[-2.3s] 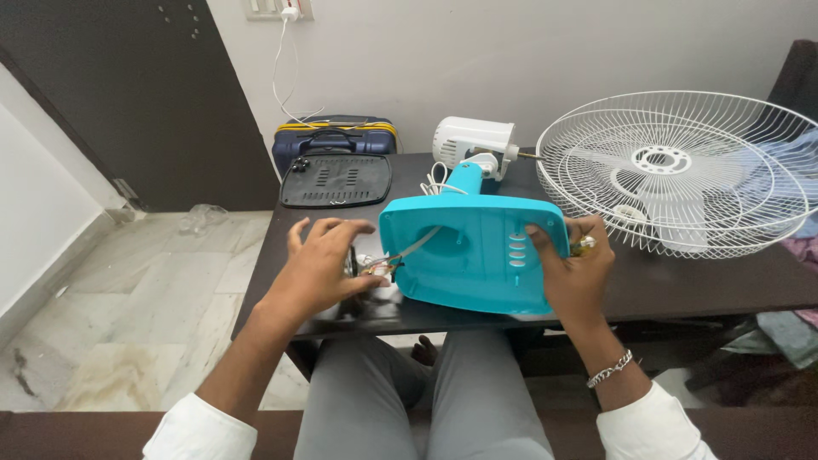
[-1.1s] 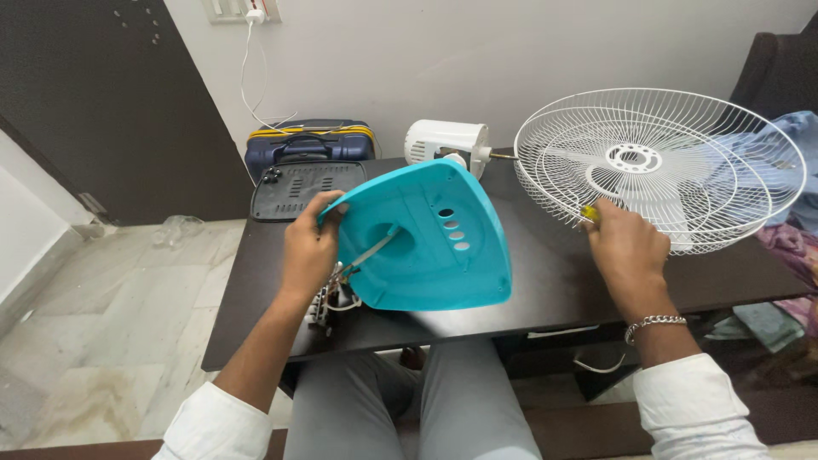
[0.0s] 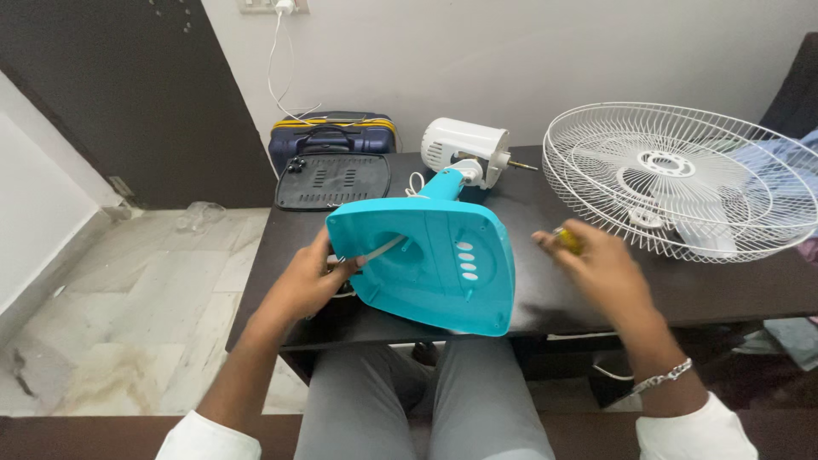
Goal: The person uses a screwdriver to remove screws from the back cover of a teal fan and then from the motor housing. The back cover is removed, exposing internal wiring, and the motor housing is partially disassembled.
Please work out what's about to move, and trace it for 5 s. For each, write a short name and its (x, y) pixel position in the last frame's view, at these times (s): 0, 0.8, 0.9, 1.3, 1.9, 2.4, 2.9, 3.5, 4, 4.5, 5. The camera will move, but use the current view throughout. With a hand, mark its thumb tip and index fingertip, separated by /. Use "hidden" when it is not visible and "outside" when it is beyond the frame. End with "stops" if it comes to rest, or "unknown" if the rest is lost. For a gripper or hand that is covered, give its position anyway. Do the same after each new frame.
teal fan body with white motor: (428, 230) (356, 220) (354, 219) (353, 211) (355, 213) (372, 212) (350, 212) (349, 207) stops
yellow screwdriver: (567, 239) (522, 147) (515, 152) (503, 171) (553, 223) (635, 183) (551, 186) (561, 207) (558, 211) (555, 216) (552, 216)
left hand: (360, 256)/(352, 220) (273, 231)/(280, 218) (269, 233)/(278, 219) (272, 215)/(277, 201) (305, 215)/(317, 183) (211, 110)/(209, 92) (520, 229)/(515, 196) (502, 232)/(492, 211) (502, 231)/(490, 217) (512, 236)/(523, 209) (528, 232)/(538, 207)
right hand: (534, 242)/(557, 250) (496, 146)/(504, 133) (487, 154)/(498, 136) (474, 183)/(484, 151) (526, 230)/(531, 210) (614, 157)/(594, 165) (539, 189)/(540, 190) (548, 205)/(548, 210) (546, 213)/(545, 214) (549, 225)/(544, 219) (544, 225)/(539, 216)

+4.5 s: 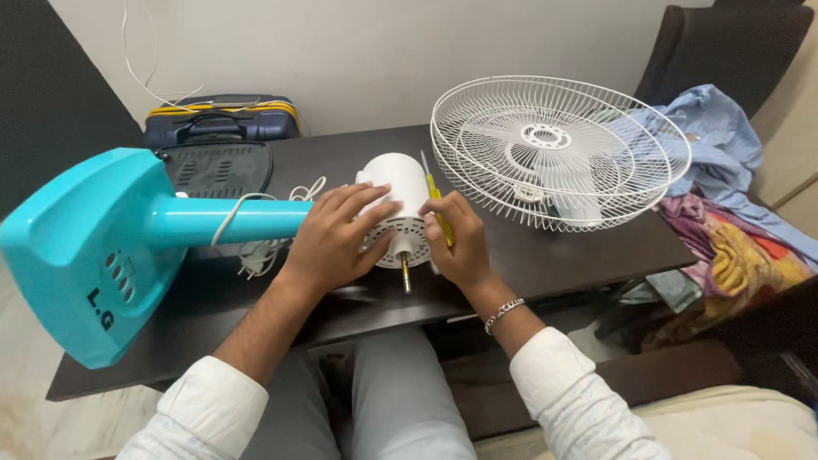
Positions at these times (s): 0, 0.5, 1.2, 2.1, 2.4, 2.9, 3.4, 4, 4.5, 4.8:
yellow screwdriver: (437, 207) (434, 207) (437, 268) (439, 254) (449, 255) (444, 240) (443, 218) (428, 217) stops
left hand: (391, 234)/(397, 205) (411, 228)/(421, 199) (401, 216)/(411, 183) (359, 250)/(406, 187) (358, 250)/(400, 181) (363, 247)/(403, 174) (367, 241)/(404, 166) stops
right hand: (432, 218)/(426, 212) (426, 218)/(421, 209) (429, 267)/(445, 268) (422, 252)/(430, 238) (427, 253)/(442, 237) (422, 234)/(435, 221) (429, 221)/(453, 203) (419, 224)/(432, 203) (429, 238)/(435, 212) (427, 226)/(434, 203)

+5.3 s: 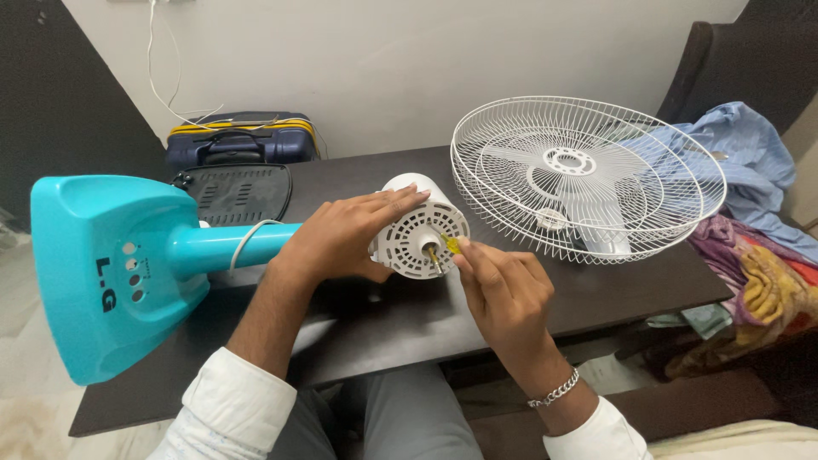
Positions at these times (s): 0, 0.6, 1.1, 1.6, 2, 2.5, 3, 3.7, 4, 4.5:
right hand: (454, 258)/(464, 240) (451, 263)/(482, 223) (445, 265)/(462, 257) (448, 267)/(454, 253) (446, 265)/(445, 243) (438, 270)/(448, 246) (431, 268)/(434, 249) (430, 277)/(436, 259) (447, 270)/(460, 240) (456, 261)/(444, 245)

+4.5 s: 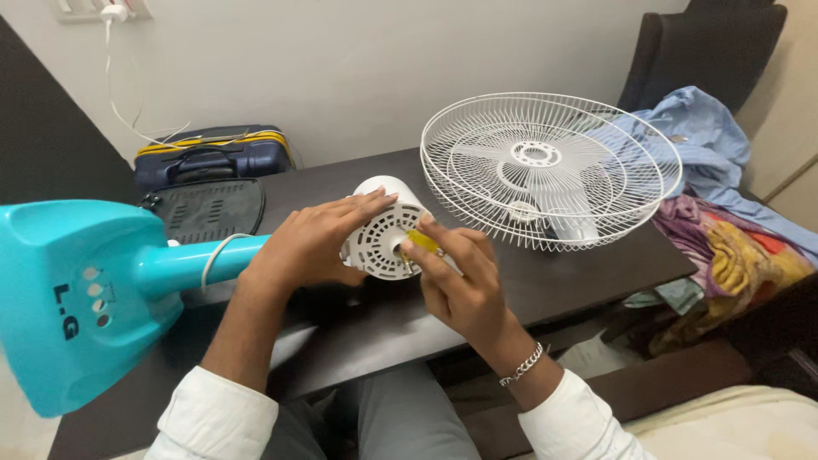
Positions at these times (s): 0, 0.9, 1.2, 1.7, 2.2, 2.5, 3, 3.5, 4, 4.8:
yellow screwdriver: (423, 241) (413, 237) (413, 238) (423, 249) (420, 239) (426, 245) (418, 239) (427, 249) (433, 232) (412, 219)
right hand: (426, 261)/(411, 246) (405, 264)/(410, 239) (408, 267)/(410, 248) (421, 263)/(425, 242) (430, 256)/(433, 242) (402, 265)/(414, 248) (414, 251)/(421, 227) (415, 259)/(433, 228) (402, 237)/(416, 225) (391, 236)/(398, 218)

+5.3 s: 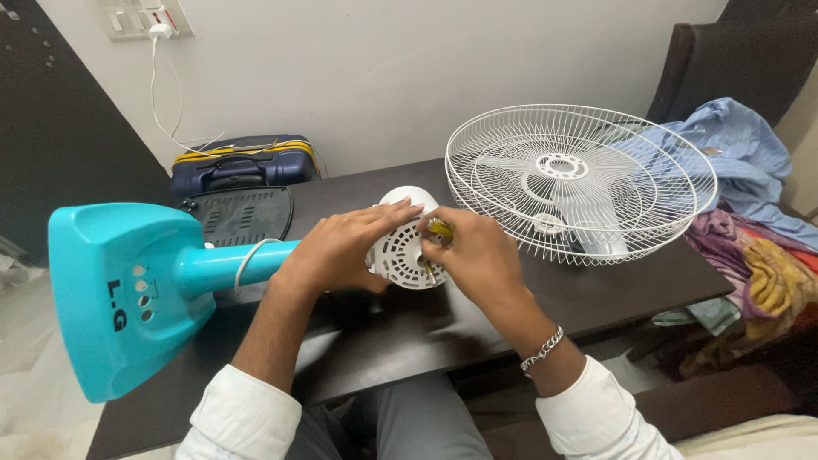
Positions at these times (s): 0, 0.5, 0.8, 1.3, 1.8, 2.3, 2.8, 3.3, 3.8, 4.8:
yellow screwdriver: (438, 229) (438, 230) (441, 225) (434, 232) (437, 227) (433, 230) (436, 228) (433, 225) (460, 225) (501, 258)
right hand: (423, 243)/(425, 227) (421, 239)/(427, 225) (421, 242)/(427, 226) (417, 238)/(430, 220) (416, 242)/(433, 227) (419, 247)/(426, 224) (417, 245)/(427, 224) (417, 241)/(427, 224) (434, 241)/(445, 225) (499, 259)/(501, 248)

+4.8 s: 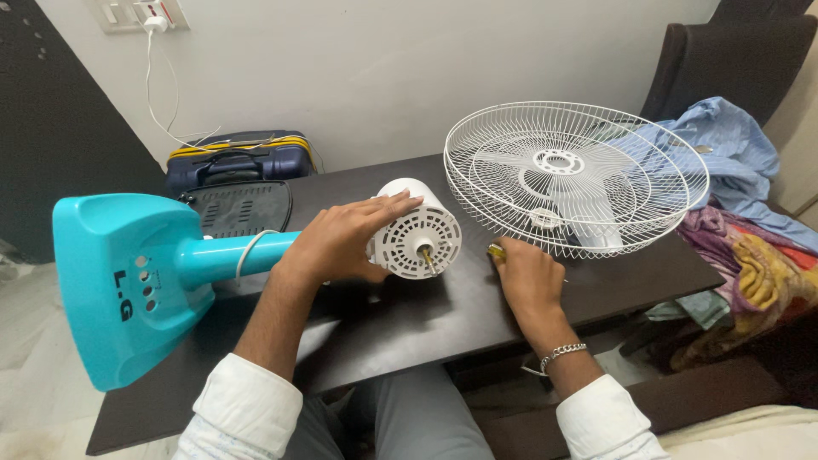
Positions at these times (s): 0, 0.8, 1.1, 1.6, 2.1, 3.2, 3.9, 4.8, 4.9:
yellow screwdriver: (497, 253) (519, 257) (535, 256) (497, 294) (467, 285) (460, 262) (460, 261) (449, 254) (445, 254)
right hand: (494, 254)/(497, 243) (501, 258)/(506, 248) (520, 243)/(514, 232) (470, 272)/(483, 265) (441, 272)/(453, 262) (435, 263)/(461, 243) (443, 260)/(470, 253) (454, 270)/(453, 267) (455, 269)/(454, 268)

